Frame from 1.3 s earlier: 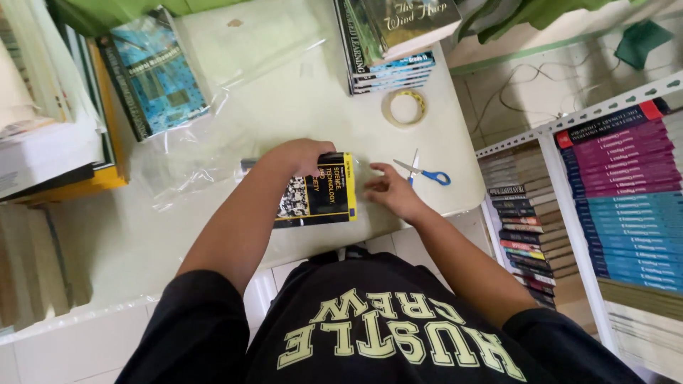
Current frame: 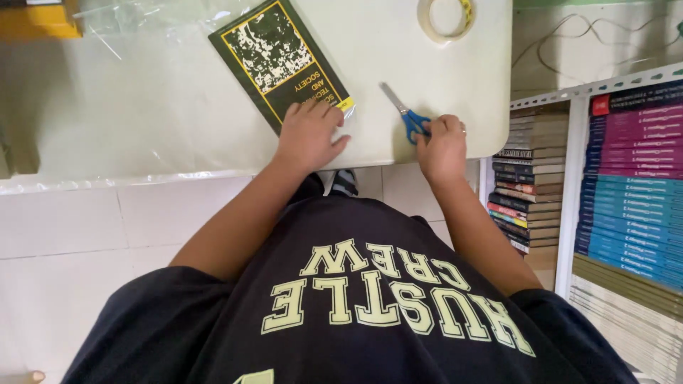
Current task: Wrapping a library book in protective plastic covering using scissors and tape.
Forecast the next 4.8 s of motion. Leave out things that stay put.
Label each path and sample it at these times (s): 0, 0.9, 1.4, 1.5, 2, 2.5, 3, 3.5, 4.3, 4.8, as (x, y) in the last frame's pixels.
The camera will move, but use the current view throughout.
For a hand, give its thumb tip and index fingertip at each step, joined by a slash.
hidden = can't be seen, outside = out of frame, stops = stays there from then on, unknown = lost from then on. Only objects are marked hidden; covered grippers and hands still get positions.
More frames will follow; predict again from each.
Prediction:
black and yellow book in clear plastic cover: (282, 70) (284, 69) (288, 73) (289, 76) (291, 82) (297, 85) (294, 85) (296, 85) (293, 87) (289, 82)
blue-handled scissors: (407, 114) (388, 154) (341, 166) (344, 163) (344, 161) (356, 162) (354, 162) (356, 158) (357, 159) (370, 176)
left hand: (341, 137)/(339, 122) (333, 125)/(334, 114) (338, 127)/(331, 121) (340, 128)/(333, 121) (343, 128)/(334, 126) (352, 146)/(354, 123) (345, 142)/(341, 139) (344, 143)/(342, 142) (342, 146)/(341, 141) (346, 139)/(353, 111)
right hand: (419, 137)/(427, 127) (382, 175)/(369, 181) (349, 178)/(329, 197) (349, 175)/(328, 192) (347, 173)/(325, 189) (358, 174)/(341, 192) (350, 174)/(342, 192) (351, 169)/(342, 188) (354, 171)/(350, 190) (392, 181)/(372, 214)

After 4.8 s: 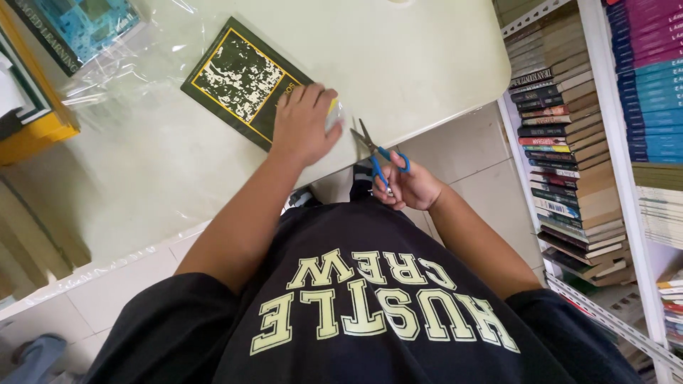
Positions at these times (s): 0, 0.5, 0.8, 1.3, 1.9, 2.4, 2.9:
blue-handled scissors: (374, 153) (375, 146) (375, 149) (388, 142) (382, 128) stops
left hand: (336, 125)/(333, 94) (313, 99)/(317, 99) (305, 104)/(308, 107) (315, 113)/(332, 86) (314, 114)/(331, 86) (312, 111)/(331, 87) (312, 107)/(331, 92)
right hand: (398, 150)/(389, 189) (396, 143)/(389, 183) (397, 152)/(396, 190) (418, 161)/(410, 180) (410, 148)/(412, 166) (412, 149)/(421, 167) (413, 144)/(419, 164)

